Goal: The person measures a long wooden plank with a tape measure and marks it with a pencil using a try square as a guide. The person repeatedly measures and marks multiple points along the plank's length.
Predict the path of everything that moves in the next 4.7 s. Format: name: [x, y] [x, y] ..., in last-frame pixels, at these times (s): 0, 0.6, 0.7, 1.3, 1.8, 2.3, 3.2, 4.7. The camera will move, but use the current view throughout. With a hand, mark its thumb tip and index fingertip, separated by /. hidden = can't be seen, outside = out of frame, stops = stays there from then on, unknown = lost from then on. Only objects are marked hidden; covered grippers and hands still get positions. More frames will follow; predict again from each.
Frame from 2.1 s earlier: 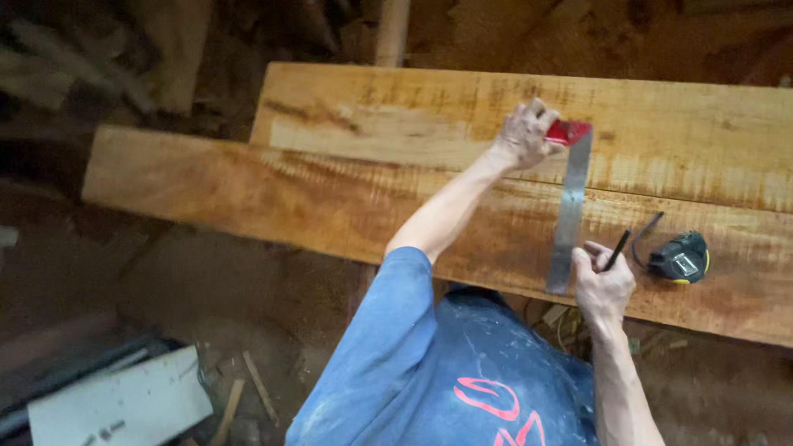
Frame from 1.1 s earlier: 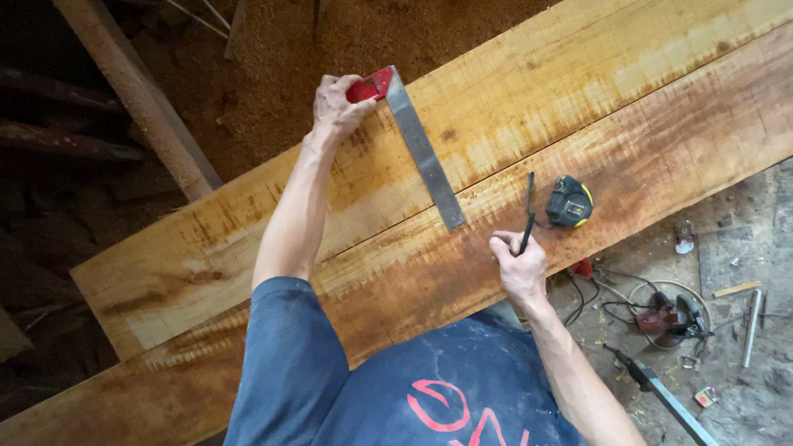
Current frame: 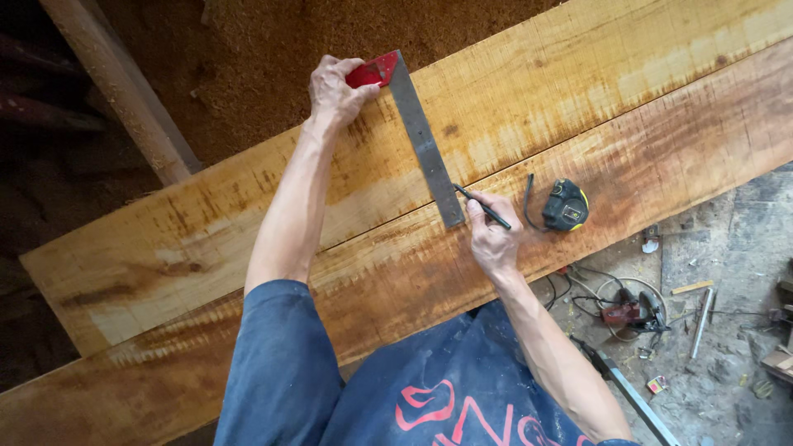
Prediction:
steel try square with red handle: [419, 129] [420, 131] [420, 131] [415, 129] [418, 132] [394, 137] [294, 279] [82, 215]
black pencil: [483, 207] [465, 166] [460, 153] [484, 212] [491, 226] [526, 230] [464, 266] [30, 91]
left hand: [376, 94]/[362, 64] [378, 97]/[364, 70] [379, 95]/[364, 67] [373, 93]/[358, 64] [375, 96]/[362, 67] [316, 113]/[307, 111] [342, 321]/[328, 321] [145, 205]/[88, 229]
right hand: [473, 203]/[473, 196] [458, 175]/[465, 176] [454, 159]/[459, 162] [468, 205]/[469, 200] [476, 217]/[477, 211] [507, 224]/[505, 218] [450, 275]/[447, 268] [57, 115]/[63, 109]

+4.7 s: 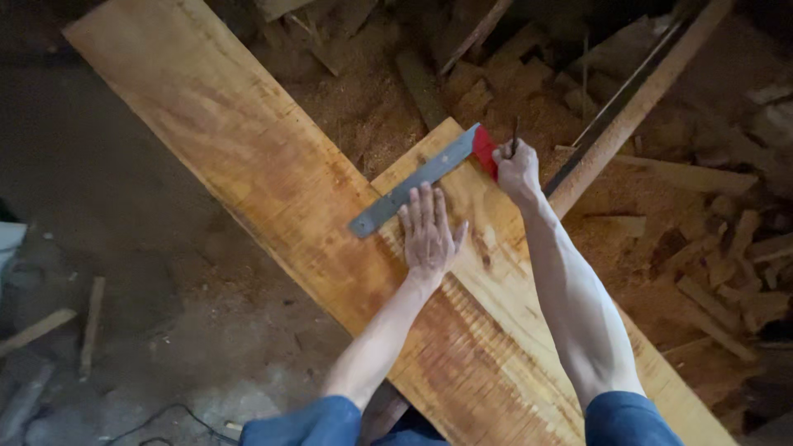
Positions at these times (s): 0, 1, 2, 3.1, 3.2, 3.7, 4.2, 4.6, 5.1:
steel try square with red handle: [428, 172] [426, 139] [427, 133] [428, 122] [430, 123] [430, 117] [437, 113] [435, 114] [435, 106]
black pencil: [514, 140] [502, 98] [501, 94] [507, 81] [507, 83] [504, 77] [513, 73] [511, 78] [416, 114]
left hand: [463, 223]/[435, 190] [470, 192]/[432, 160] [474, 185]/[435, 154] [470, 178]/[433, 144] [472, 177]/[434, 143] [470, 174]/[430, 141] [455, 174]/[419, 140] [458, 181]/[419, 142] [460, 184]/[417, 143]
right hand: [497, 151]/[506, 157] [480, 115]/[500, 116] [479, 110]/[496, 110] [486, 100]/[508, 103] [487, 102]/[509, 105] [483, 97]/[506, 99] [495, 94]/[516, 96] [494, 94]/[505, 101] [407, 111]/[406, 115]

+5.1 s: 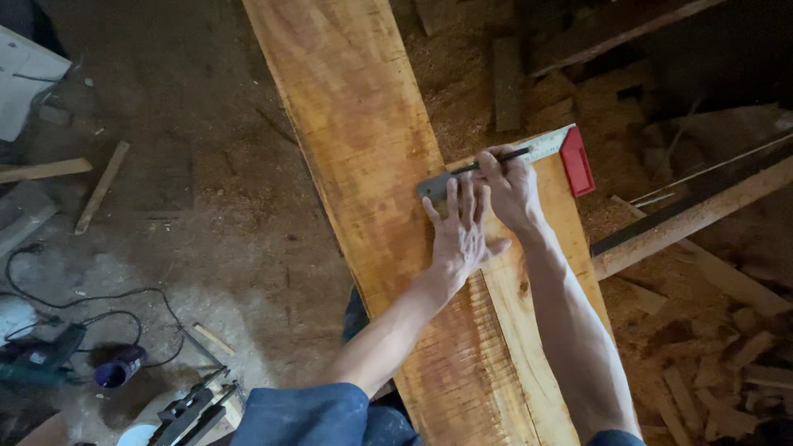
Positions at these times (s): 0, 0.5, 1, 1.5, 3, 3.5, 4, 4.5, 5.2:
steel try square with red handle: [514, 156] [508, 158] [504, 163] [506, 162] [530, 170] [400, 178] [390, 171] stops
black pencil: [493, 160] [500, 149] [562, 120] [583, 110] [525, 260] [413, 236] [460, 233] [451, 222] [397, 164]
left hand: [507, 243]/[480, 186] [511, 243]/[480, 184] [516, 244]/[484, 187] [514, 244]/[482, 187] [519, 255]/[504, 216] [347, 216]/[348, 218] [340, 204]/[335, 208] stops
right hand: [486, 155]/[482, 156] [495, 143]/[489, 149] [551, 122]/[554, 124] [572, 109]/[575, 116] [514, 233]/[518, 250] [399, 242]/[409, 245] [429, 229]/[440, 244] [461, 213]/[443, 213] [390, 158]/[393, 159]

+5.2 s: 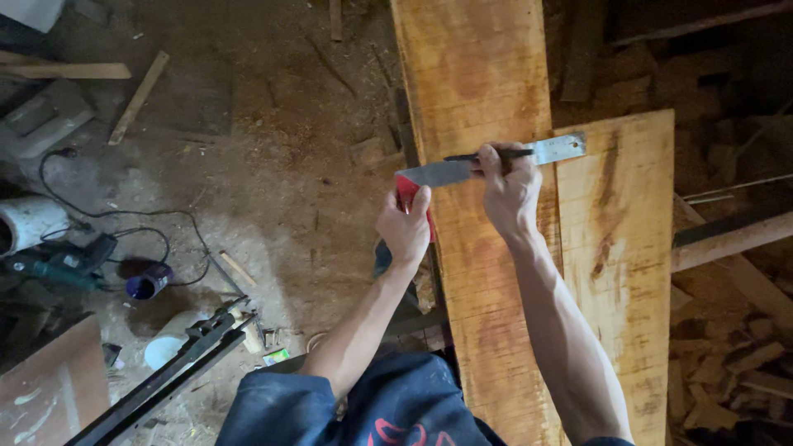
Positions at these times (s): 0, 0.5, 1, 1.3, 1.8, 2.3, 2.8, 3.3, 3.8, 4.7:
steel try square with red handle: [477, 165] [475, 162] [473, 154] [497, 146] [475, 156] [464, 154] [466, 155] [467, 154] [467, 157] [471, 163]
black pencil: [491, 155] [570, 125] [571, 106] [431, 155] [538, 194] [559, 205] [599, 151] [601, 138] [590, 129] [580, 125]
left hand: [425, 188]/[410, 192] [422, 187]/[409, 199] [427, 181]/[413, 190] [440, 185]/[422, 180] [423, 187]/[412, 185] [415, 183]/[404, 185] [417, 182]/[405, 187] [416, 181]/[405, 192] stops
right hand: [486, 149]/[485, 150] [564, 112]/[568, 120] [557, 105]/[562, 105] [423, 170]/[426, 156] [540, 186]/[534, 188] [571, 197]/[562, 202] [605, 145]/[598, 147] [608, 129]/[600, 132] [595, 119]/[585, 124] [580, 116]/[577, 119]

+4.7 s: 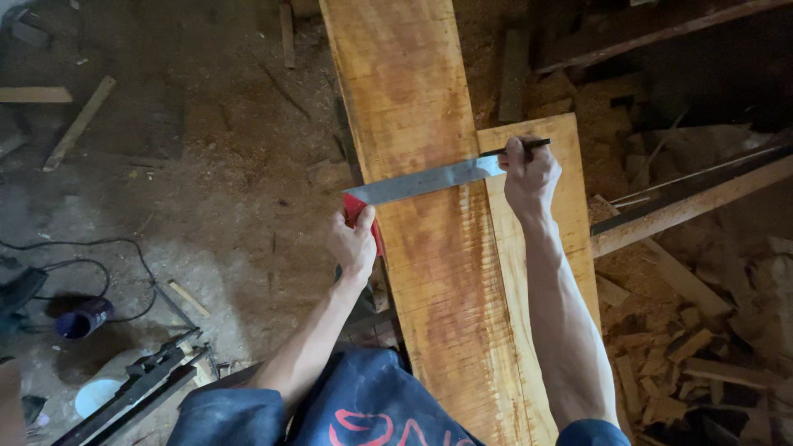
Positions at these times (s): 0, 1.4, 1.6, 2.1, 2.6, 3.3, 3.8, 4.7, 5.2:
steel try square with red handle: [419, 183] [417, 182] [419, 182] [418, 180] [418, 179] [416, 180] [413, 179] [416, 179] [517, 305]
black pencil: [515, 149] [512, 146] [510, 146] [478, 148] [493, 140] [530, 144] [481, 150] [474, 168] [540, 394]
left hand: [370, 208]/[357, 214] [369, 207]/[356, 213] [373, 207]/[359, 213] [373, 204]/[357, 212] [371, 203]/[356, 212] [367, 205]/[353, 209] [367, 201]/[352, 208] [370, 205]/[352, 212] [464, 296]/[452, 289]
right hand: [515, 140]/[513, 142] [509, 138]/[509, 141] [505, 139]/[507, 144] [480, 142]/[483, 142] [486, 130]/[490, 135] [527, 135]/[529, 141] [492, 143]/[493, 146] [466, 166]/[471, 166] [560, 387]/[543, 380]

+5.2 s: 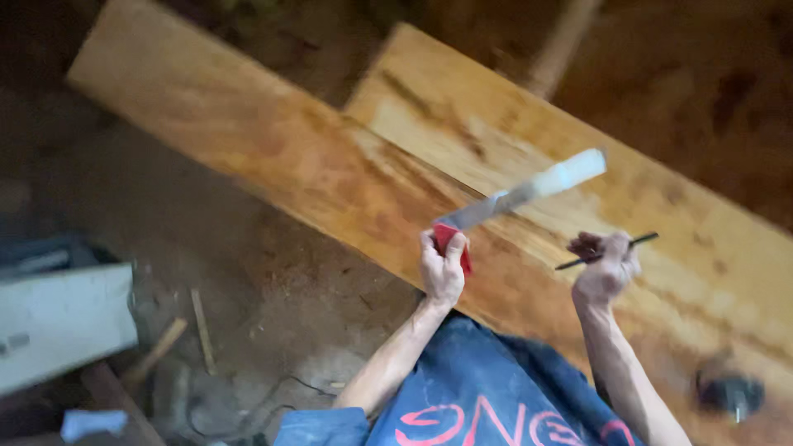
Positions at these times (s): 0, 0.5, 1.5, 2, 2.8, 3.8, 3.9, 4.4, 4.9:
steel try square with red handle: [508, 201] [673, 257] [680, 247] [678, 256] [579, 179] [500, 122] [498, 120] [506, 120] [513, 125]
black pencil: [606, 251] [678, 323] [726, 360] [722, 396] [678, 302] [605, 221] [613, 222] [575, 247] [598, 261]
left hand: [457, 234]/[448, 234] [660, 322]/[646, 307] [654, 312]/[664, 298] [660, 323]/[670, 305] [556, 232]/[560, 222] [510, 188]/[508, 173] [510, 188]/[507, 172] [510, 185]/[509, 168] [516, 185]/[514, 169]
right hand: [618, 231]/[599, 237] [678, 321]/[647, 322] [707, 338]/[709, 341] [713, 379]/[711, 372] [671, 295]/[660, 284] [591, 209]/[591, 205] [595, 217]/[594, 214] [561, 241]/[562, 235] [587, 249]/[590, 246]

